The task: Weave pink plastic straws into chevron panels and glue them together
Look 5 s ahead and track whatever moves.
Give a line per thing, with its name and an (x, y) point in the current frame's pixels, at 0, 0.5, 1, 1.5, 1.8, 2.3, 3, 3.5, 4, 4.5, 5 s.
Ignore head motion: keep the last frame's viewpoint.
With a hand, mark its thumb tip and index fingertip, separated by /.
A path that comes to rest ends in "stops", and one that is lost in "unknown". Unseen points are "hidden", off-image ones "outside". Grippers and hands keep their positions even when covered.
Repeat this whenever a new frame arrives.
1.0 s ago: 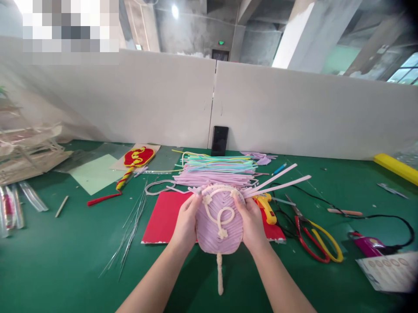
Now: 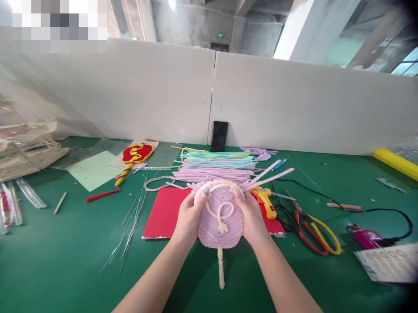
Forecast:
pink woven fan with cream handle: (220, 216) (217, 214) (216, 213) (221, 207) (218, 205) (215, 209) (216, 209) (216, 210) (216, 208) (217, 209) (217, 211)
long pink straw: (262, 175) (251, 170) (248, 170) (258, 169) (251, 167) (244, 169) (248, 168) (248, 170) (249, 169) (257, 173) (267, 176)
long pink straw: (270, 179) (256, 174) (254, 174) (262, 173) (255, 170) (248, 170) (252, 170) (253, 173) (252, 172) (262, 178) (271, 183)
left hand: (210, 192)/(211, 186) (197, 187)/(205, 185) (196, 188)/(205, 182) (205, 177)/(217, 175) (202, 178)/(212, 174) (198, 180)/(203, 174) (195, 180)/(202, 174) (195, 180)/(202, 174) (196, 180)/(205, 174) (208, 192)/(213, 184) (205, 185)/(214, 182)
right hand: (237, 190)/(232, 182) (234, 191)/(228, 186) (232, 195)/(235, 207) (236, 191)/(236, 200) (235, 192)/(234, 199) (232, 193)/(231, 200) (234, 195)/(234, 201) (233, 194)/(233, 201) (233, 194)/(234, 202) (234, 190)/(232, 188) (234, 191)/(232, 189)

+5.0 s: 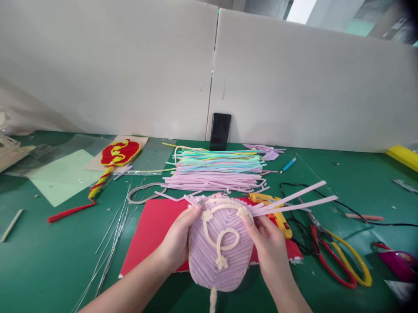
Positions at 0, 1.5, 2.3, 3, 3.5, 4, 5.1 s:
small pink chevron panel: (214, 197) (214, 197) (214, 198) (213, 198) (209, 199) (194, 203) (195, 202)
red and yellow scissors: (330, 247) (330, 247) (330, 247) (330, 247) (330, 247) (311, 220) (335, 245)
long pink straw: (291, 197) (268, 188) (275, 186) (278, 189) (272, 190) (257, 187) (260, 187)
long pink straw: (297, 207) (277, 193) (282, 193) (287, 195) (281, 196) (264, 192) (266, 192)
left hand: (203, 205)/(215, 197) (209, 214)/(218, 209) (211, 216)/(219, 213) (215, 218)/(221, 210) (214, 218)/(218, 211) (206, 217)/(210, 214) (205, 217)/(208, 215)
right hand: (243, 215)/(240, 208) (243, 217)/(244, 230) (246, 216)/(241, 206) (244, 214)/(240, 206) (239, 215)/(233, 208) (308, 224)/(305, 222) (331, 248)/(341, 249)

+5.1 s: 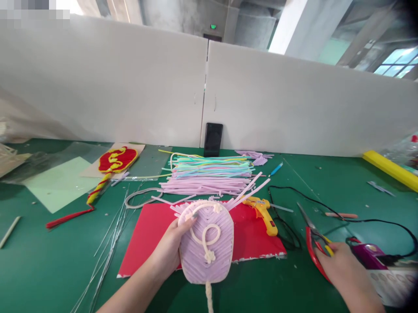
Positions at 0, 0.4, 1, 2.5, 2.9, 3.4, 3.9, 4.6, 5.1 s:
pink woven fan with cream handle: (206, 242) (207, 243) (201, 237) (208, 251) (207, 252) (206, 251) (205, 253) stops
small pink chevron panel: (189, 204) (189, 204) (186, 196) (197, 205) (196, 206) (194, 205) (193, 206) stops
red and yellow scissors: (318, 242) (303, 246) (267, 256) (256, 255) (256, 256) (256, 257) (255, 256) stops
long pink straw: (246, 190) (249, 188) (250, 179) (260, 199) (259, 199) (248, 210) stops
long pink straw: (251, 194) (256, 193) (259, 185) (269, 207) (265, 206) hidden hidden hidden (239, 215)
left hand: (199, 218)/(202, 216) (198, 219)/(201, 217) (192, 212)/(197, 206) (202, 223)/(205, 221) (202, 223)/(205, 221) (201, 223)/(204, 221) (199, 222)/(202, 222) stops

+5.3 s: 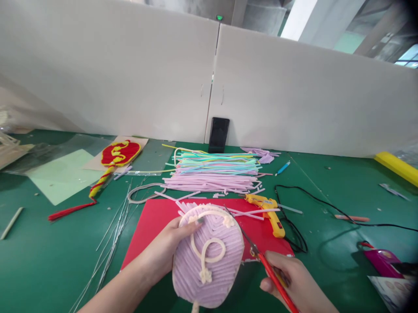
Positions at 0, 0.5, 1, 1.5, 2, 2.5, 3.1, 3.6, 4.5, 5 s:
pink woven fan with cream handle: (208, 256) (207, 258) (207, 264) (206, 263) (204, 260) (205, 260) (202, 251) (196, 241) (208, 254) (208, 278)
small pink chevron panel: (197, 206) (196, 207) (196, 210) (195, 210) (195, 209) (195, 210) (184, 213) (173, 211) (186, 208) (193, 206)
red and yellow scissors: (261, 257) (262, 259) (260, 259) (260, 259) (258, 256) (289, 239) (326, 251) (322, 254) (331, 261) (331, 261)
left hand: (204, 222)/(208, 223) (204, 223)/(207, 224) (206, 230)/(207, 229) (205, 229)/(208, 227) (204, 228)/(208, 226) (205, 228)/(206, 227) (196, 224)/(200, 223) (187, 215)/(193, 213) (190, 217)/(203, 215) (175, 206)/(190, 199)
right hand: (256, 280)/(275, 282) (251, 279)/(274, 283) (258, 276)/(269, 279) (251, 284)/(273, 282) (248, 277)/(270, 280) (280, 249)/(285, 250) (328, 251)/(328, 251) (315, 237)/(316, 233) (225, 230)/(225, 224) (222, 246)/(226, 240)

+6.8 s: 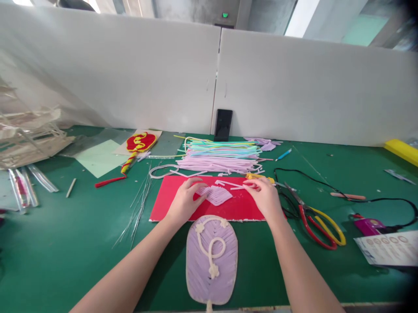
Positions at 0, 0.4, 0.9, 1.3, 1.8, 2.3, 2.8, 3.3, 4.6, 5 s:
long pink straw: (232, 184) (236, 183) (236, 181) (236, 178) (244, 175) (247, 174) (240, 174) (247, 167) (236, 178) (236, 178)
left hand: (205, 194)/(208, 187) (210, 202)/(210, 188) (205, 190)/(207, 182) (215, 174)/(215, 176) (201, 178)/(203, 180) (187, 174)/(192, 169) (201, 178)/(201, 180) (181, 171)/(185, 164) (209, 197)/(210, 198) (213, 200)/(214, 200)
right hand: (243, 185)/(243, 184) (243, 186)/(245, 188) (245, 183)/(246, 185) (244, 182)/(244, 184) (249, 180)/(249, 182) (252, 179)/(252, 180) (247, 181)/(247, 183) (253, 178)/(254, 179) (221, 200)/(219, 199) (225, 198)/(224, 199)

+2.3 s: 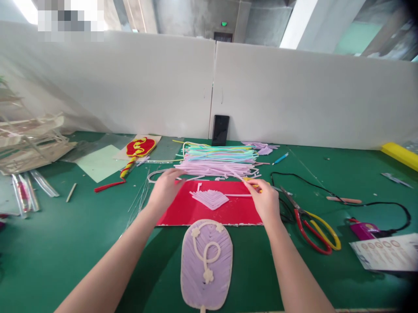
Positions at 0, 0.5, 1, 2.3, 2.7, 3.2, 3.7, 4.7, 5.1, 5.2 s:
long pink straw: (241, 179) (234, 179) (241, 172) (228, 184) stops
left hand: (184, 179)/(189, 174) (199, 183)/(198, 185) (178, 176)/(182, 169) (205, 201)/(206, 203) (208, 205)/(210, 205) (210, 208)/(212, 208) (213, 218)/(213, 221) (208, 207)/(210, 206) (208, 206)/(211, 205) (208, 207)/(213, 203)
right hand: (247, 183)/(248, 184) (243, 186)/(243, 188) (249, 183)/(250, 184) (217, 205)/(215, 203) (221, 203)/(220, 203) (216, 208)/(215, 207) (217, 213)/(215, 217) (229, 202)/(227, 196) stops

